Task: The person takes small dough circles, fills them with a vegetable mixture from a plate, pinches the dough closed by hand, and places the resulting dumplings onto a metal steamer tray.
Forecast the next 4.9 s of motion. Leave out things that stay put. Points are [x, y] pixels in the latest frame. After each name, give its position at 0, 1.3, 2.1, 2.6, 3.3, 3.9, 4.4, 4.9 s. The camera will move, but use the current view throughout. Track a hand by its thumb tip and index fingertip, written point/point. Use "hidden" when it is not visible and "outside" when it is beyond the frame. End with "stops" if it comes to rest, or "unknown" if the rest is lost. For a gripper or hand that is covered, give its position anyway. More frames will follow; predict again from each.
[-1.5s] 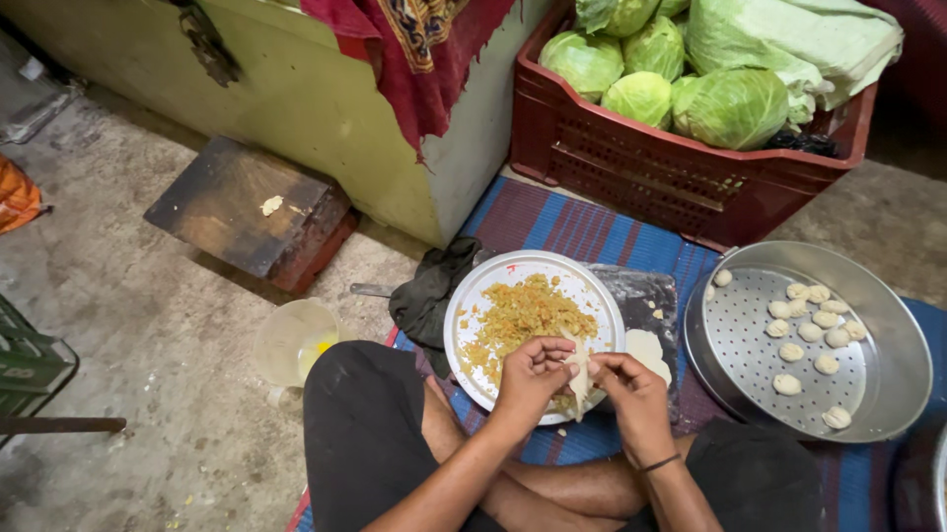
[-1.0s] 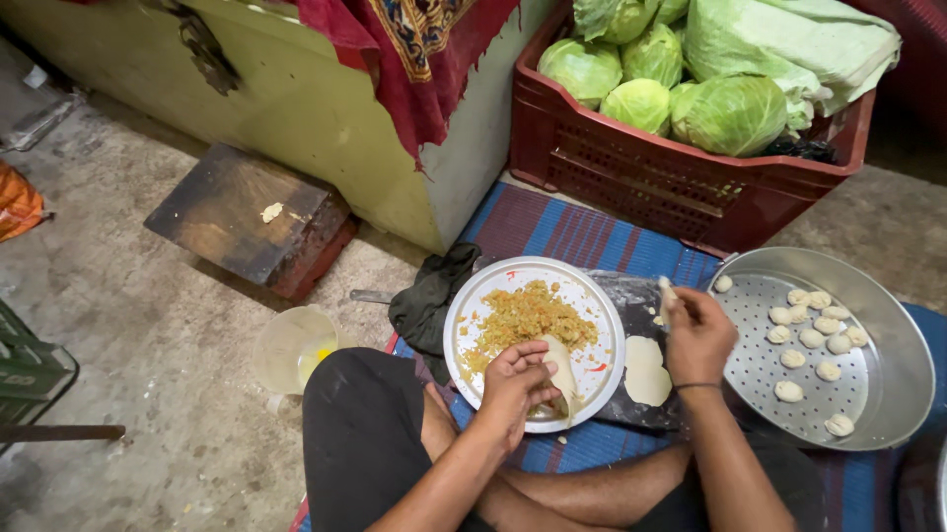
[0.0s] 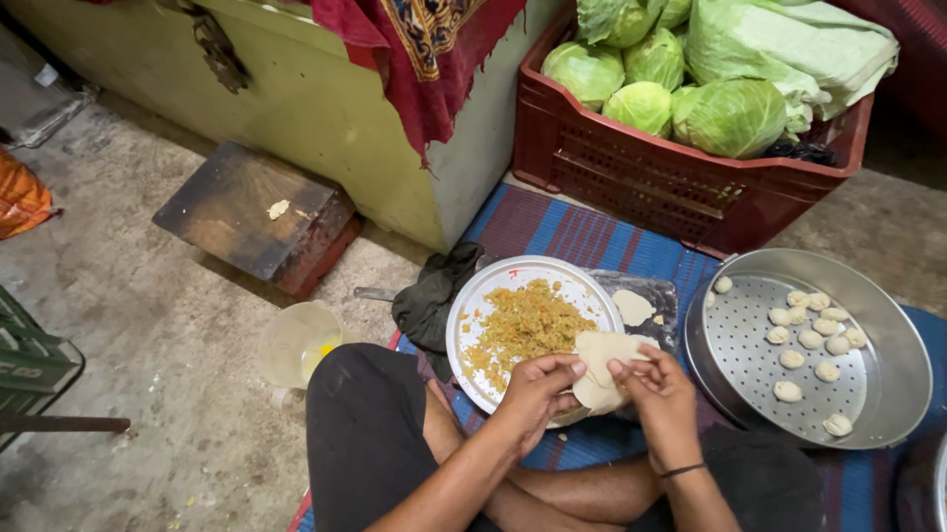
stack of dough circles: [605, 368] [578, 368] [572, 379] [592, 394] [639, 371] stops
dough circle / dumpling: hidden hidden hidden [678, 422] [497, 342] [516, 352] [515, 351] [510, 361]
left hand: [578, 367]/[587, 364] [559, 355]/[570, 349] [568, 349]/[574, 359] [594, 358]/[581, 350] [500, 337]/[508, 334] [513, 364]/[523, 345] [514, 357]/[520, 338] [507, 346]/[517, 343]
right hand: [616, 367]/[632, 347] [617, 367]/[608, 349] [609, 381]/[607, 369] [696, 415]/[694, 407] [566, 372]/[568, 352] [545, 362]/[540, 342] [574, 350]/[570, 340] [535, 363]/[531, 348]

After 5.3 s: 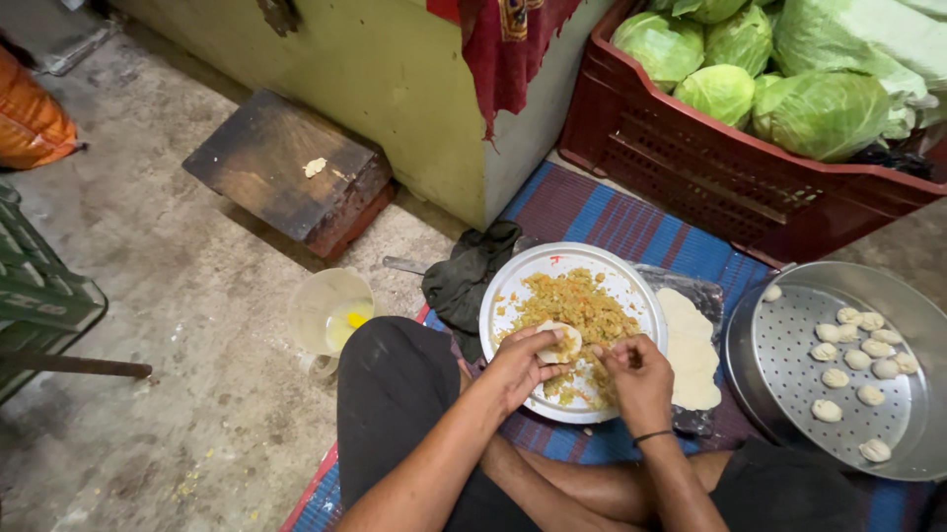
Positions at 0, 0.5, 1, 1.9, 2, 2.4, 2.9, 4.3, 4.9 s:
dough circle / dumpling: [558, 343] [561, 342] [568, 347] [574, 357] [575, 363] [572, 361] [575, 364] [585, 374] [599, 373]
left hand: [556, 334]/[562, 325] [561, 357]/[568, 332] [572, 351]/[578, 334] [576, 355]/[586, 346] [581, 365]/[588, 349] [576, 355]/[583, 352] [580, 363]/[590, 360] [580, 366]/[590, 362] [595, 363]/[600, 360]
right hand: [601, 353]/[611, 354] [586, 358]/[589, 347] [599, 346]/[598, 341] [613, 357]/[610, 350] [601, 366]/[597, 357] [599, 370]/[591, 354] [600, 368]/[595, 355] [605, 374]/[605, 369] [615, 377]/[613, 364]

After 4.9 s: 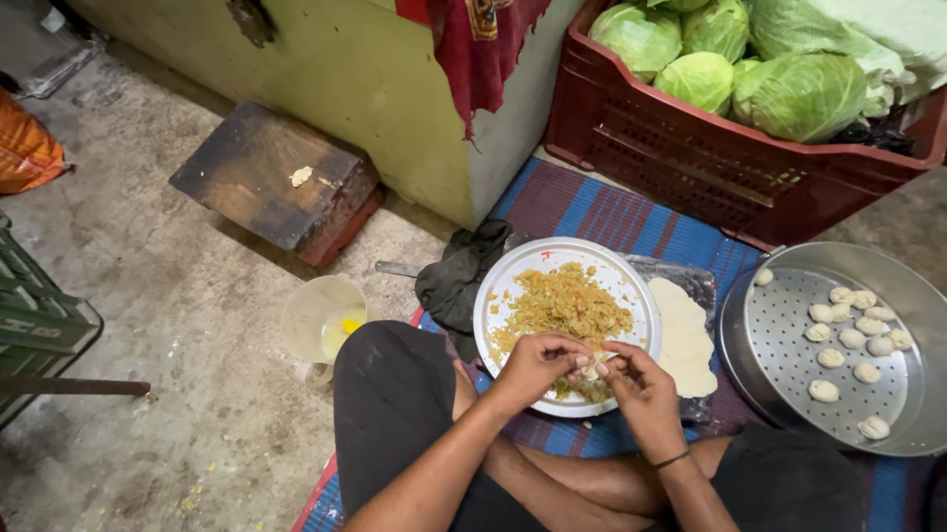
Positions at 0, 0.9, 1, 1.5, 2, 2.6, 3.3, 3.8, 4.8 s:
dough circle / dumpling: [593, 366] [593, 365] [590, 365] [590, 352] [567, 356] [566, 354] [729, 359] [890, 364] [890, 364]
left hand: [584, 357]/[589, 354] [581, 373]/[594, 363] [579, 367]/[589, 357] [589, 366]/[593, 336] [567, 331]/[574, 356] [574, 340]/[574, 346] [564, 335]/[575, 348] [575, 344]/[577, 350] [583, 360]/[586, 362]
right hand: [605, 370]/[603, 357] [604, 367]/[600, 356] [598, 372]/[597, 357] [607, 359]/[604, 349] [580, 369]/[585, 361] [618, 356]/[610, 352] [741, 322]/[737, 324] [694, 375]/[707, 373] [679, 364]/[686, 351]

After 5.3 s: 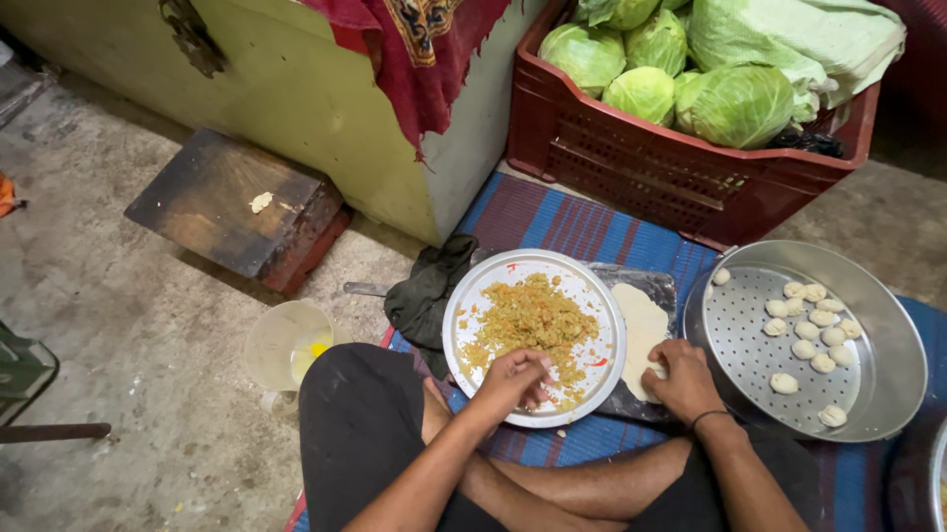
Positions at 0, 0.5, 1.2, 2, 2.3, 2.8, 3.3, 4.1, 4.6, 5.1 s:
dough circle / dumpling: hidden hidden [665, 375] [486, 350] [501, 356] [524, 354] [518, 350] [522, 355] [528, 356] [530, 367]
left hand: [545, 362]/[550, 361] [510, 330]/[528, 332] [526, 339]/[551, 354] [485, 331]/[488, 328] [495, 348]/[500, 336] [518, 362]/[530, 341] [514, 337]/[523, 332] [522, 358]/[530, 336] [524, 356]/[533, 344] [531, 367]/[543, 359]
right hand: [649, 373]/[654, 360] [653, 382]/[651, 371] [646, 364]/[645, 348] [521, 399]/[511, 376] [542, 374]/[540, 364] [544, 358]/[539, 344] [567, 368]/[566, 356] [559, 357]/[553, 332] [551, 379]/[549, 355] [556, 372]/[553, 357]

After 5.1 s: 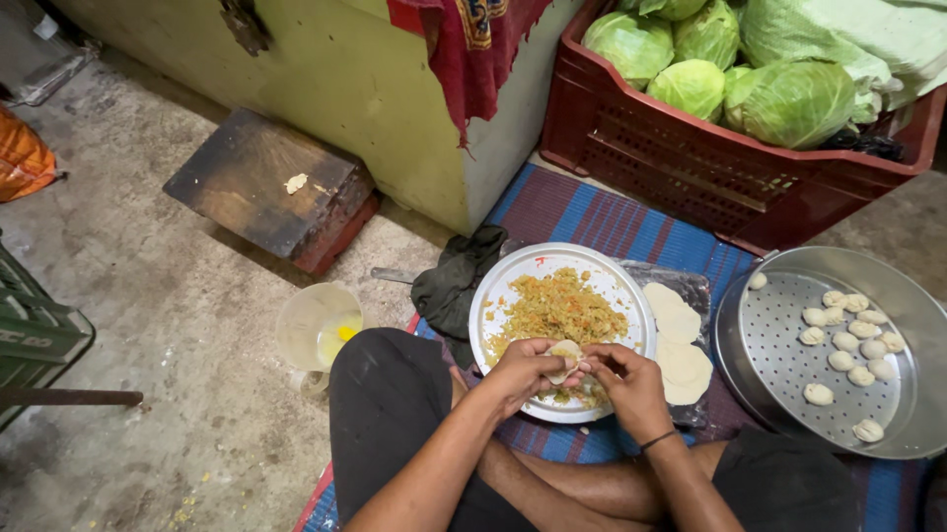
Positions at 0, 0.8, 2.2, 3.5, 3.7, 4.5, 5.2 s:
dough circle / dumpling: [564, 359] [567, 371] [576, 373] [579, 378] [579, 375] [577, 368] [580, 364]
right hand: [590, 366]/[587, 351] [592, 372]/[588, 359] [597, 379]/[598, 365] [593, 378]/[595, 368] [600, 375]/[599, 368] [599, 373]/[596, 366] [600, 363]/[596, 356]

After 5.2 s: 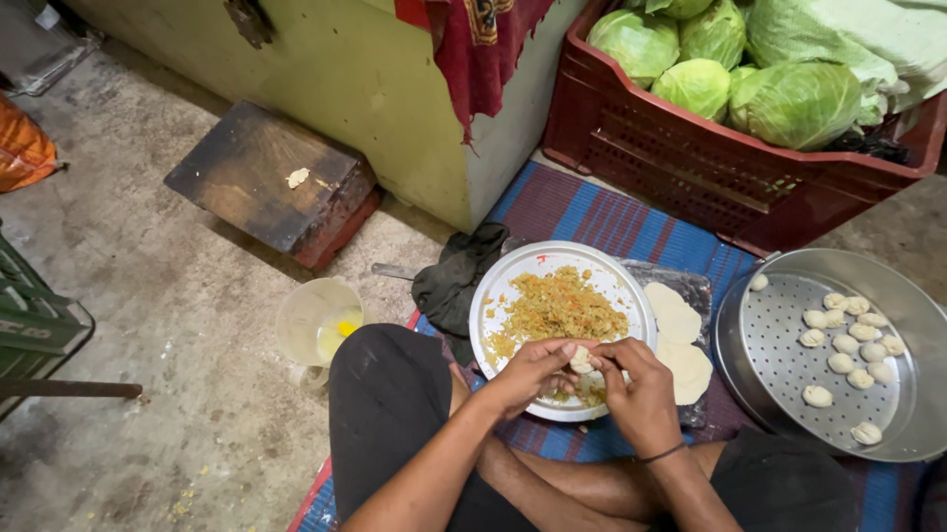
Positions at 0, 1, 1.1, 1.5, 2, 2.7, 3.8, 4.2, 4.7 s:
dough circle / dumpling: [582, 359] [548, 349] [549, 347] [559, 348] hidden hidden hidden hidden hidden
flat dough circle: [679, 322] [679, 322] [679, 322] [679, 322] [679, 322] hidden [544, 338] [537, 337] [553, 354]
left hand: [571, 346]/[595, 347] [540, 314]/[561, 348] [536, 313]/[559, 344] [557, 323]/[575, 347] [562, 328]/[575, 338] [581, 351]/[580, 345] [549, 333]/[552, 328] [538, 333]/[542, 325] [553, 363]/[568, 337]
right hand: [602, 359]/[598, 351] [608, 330]/[615, 353] [611, 342]/[618, 360] [651, 359]/[653, 355] [707, 343]/[687, 339] [698, 316]/[702, 308] [654, 326]/[654, 311] [609, 371]/[599, 357] [569, 359]/[569, 334]

